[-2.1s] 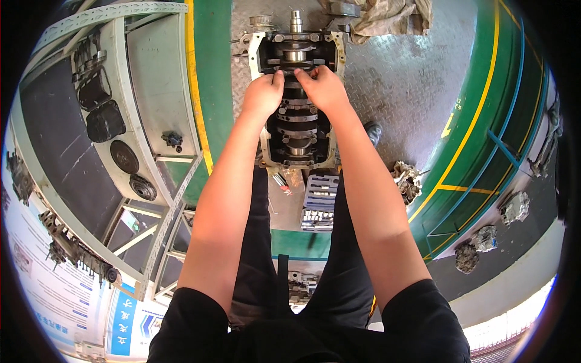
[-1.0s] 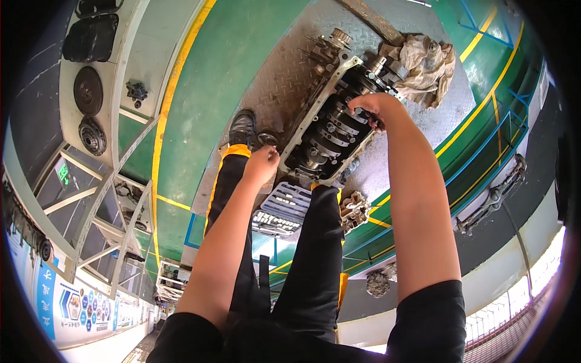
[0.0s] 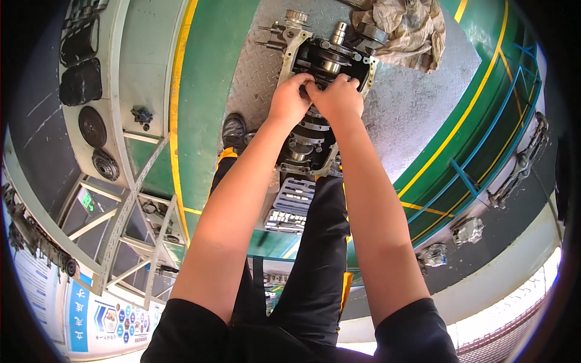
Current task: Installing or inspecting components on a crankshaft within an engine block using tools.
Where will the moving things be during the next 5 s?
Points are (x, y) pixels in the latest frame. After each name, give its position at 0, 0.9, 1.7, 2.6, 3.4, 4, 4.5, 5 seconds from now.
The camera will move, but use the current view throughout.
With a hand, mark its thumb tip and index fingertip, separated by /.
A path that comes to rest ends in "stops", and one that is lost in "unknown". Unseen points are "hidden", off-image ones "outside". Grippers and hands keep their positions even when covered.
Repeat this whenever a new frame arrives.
long dark hex-head bolt: (344, 98) (336, 90) hidden (348, 103) (336, 107) (329, 110) stops
left hand: (311, 92)/(312, 80) (307, 82)/(311, 73) (305, 90)/(306, 71) (274, 140)/(271, 137) (279, 91)/(279, 100) (315, 103)/(304, 102) (273, 79)/(274, 84) (263, 92)/(264, 100)
right hand: (309, 87)/(343, 88) (332, 94)/(332, 80) (310, 83)/(326, 78) (325, 94)/(342, 92) (287, 86)/(310, 102) (321, 96)/(307, 95) (329, 96)/(312, 93) (329, 96)/(311, 92)

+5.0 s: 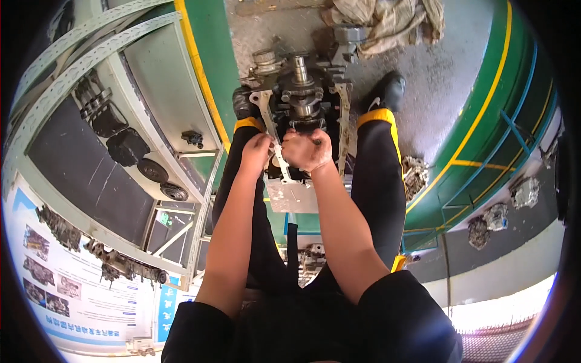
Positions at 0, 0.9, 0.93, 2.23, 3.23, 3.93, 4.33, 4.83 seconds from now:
long dark hex-head bolt: (291, 133) (291, 132) (289, 134) hidden hidden hidden hidden (283, 151)
long dark hex-head bolt: (317, 142) (314, 140) (313, 142) (314, 144) (299, 139) hidden hidden (305, 136)
left hand: (265, 137)/(270, 141) (268, 132)/(276, 140) (268, 133)/(276, 142) (323, 133)/(302, 137) (304, 128)/(286, 136) (305, 136)/(296, 141) (301, 146)/(295, 145) (294, 141)/(292, 143)
right hand: (313, 134)/(297, 134) (312, 136)/(295, 133) (312, 136)/(295, 133) (318, 131)/(295, 131) (301, 129)/(282, 133) (318, 131)/(286, 142) (304, 124)/(303, 141) (301, 128)/(300, 134)

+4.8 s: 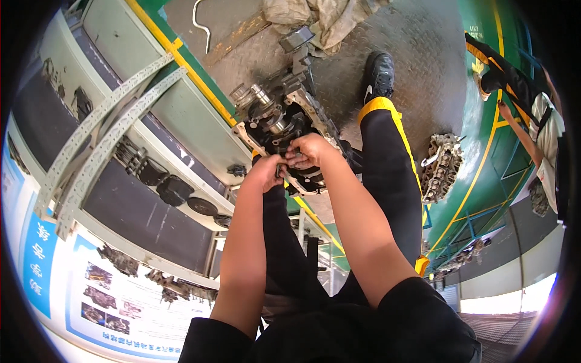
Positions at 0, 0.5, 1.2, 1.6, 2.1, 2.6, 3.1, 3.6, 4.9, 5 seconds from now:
long dark hex-head bolt: (279, 170) (282, 149) (290, 146) (282, 147) hidden hidden hidden hidden hidden hidden
long dark hex-head bolt: (296, 151) (302, 143) (302, 145) (303, 150) (308, 156) (296, 160) (281, 158) (292, 158) (298, 157) (286, 161)
left hand: (285, 158)/(285, 160) (287, 152)/(290, 154) (294, 146)/(296, 152) (280, 148)/(279, 146) (315, 146)/(304, 155) (301, 154)/(297, 164) (286, 151)/(279, 160) (309, 150)/(298, 160) (309, 143)/(302, 156) (306, 148)/(295, 161)
right hand: (290, 144)/(290, 150) (300, 134)/(301, 144) (299, 141)/(300, 153) (300, 138)/(281, 141) (308, 144)/(281, 146) (294, 147)/(272, 153) (280, 149)/(257, 157) (294, 150)/(271, 159) (298, 154)/(283, 164) (287, 151)/(273, 162)

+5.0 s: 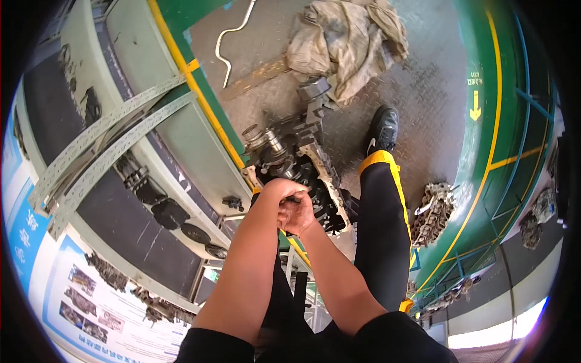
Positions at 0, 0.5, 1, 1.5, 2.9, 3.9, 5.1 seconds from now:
long dark hex-head bolt: (293, 200) hidden hidden hidden (303, 185) hidden hidden
long dark hex-head bolt: (267, 163) (267, 163) (267, 163) (267, 163) (267, 163) (261, 164) (255, 167)
left hand: (312, 189)/(301, 199) (307, 180)/(300, 197) (314, 179)/(304, 190) (308, 181)/(296, 190) (304, 179)/(292, 191) (278, 159)/(271, 166) (277, 165)/(270, 172)
right hand: (295, 191)/(281, 199) (302, 185)/(281, 196) (298, 185)/(291, 195) (294, 184)/(284, 194) (307, 181)/(302, 199) (294, 155)/(308, 161) (293, 160)/(306, 169)

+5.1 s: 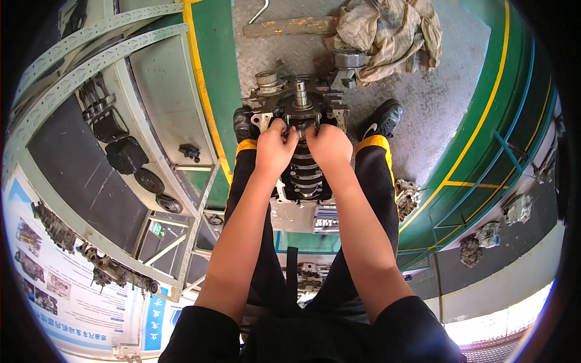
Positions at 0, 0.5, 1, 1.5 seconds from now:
long dark hex-head bolt: (287, 123) (293, 128) (283, 124) (282, 135)
long dark hex-head bolt: (318, 123) (317, 125) (317, 124) (310, 131)
left hand: (295, 127)/(285, 133) (302, 124)/(290, 127) (289, 122)/(281, 122) (290, 135)/(280, 125)
right hand: (312, 127)/(319, 140) (312, 127)/(316, 139) (312, 126)/(311, 138) (309, 120)/(289, 131)

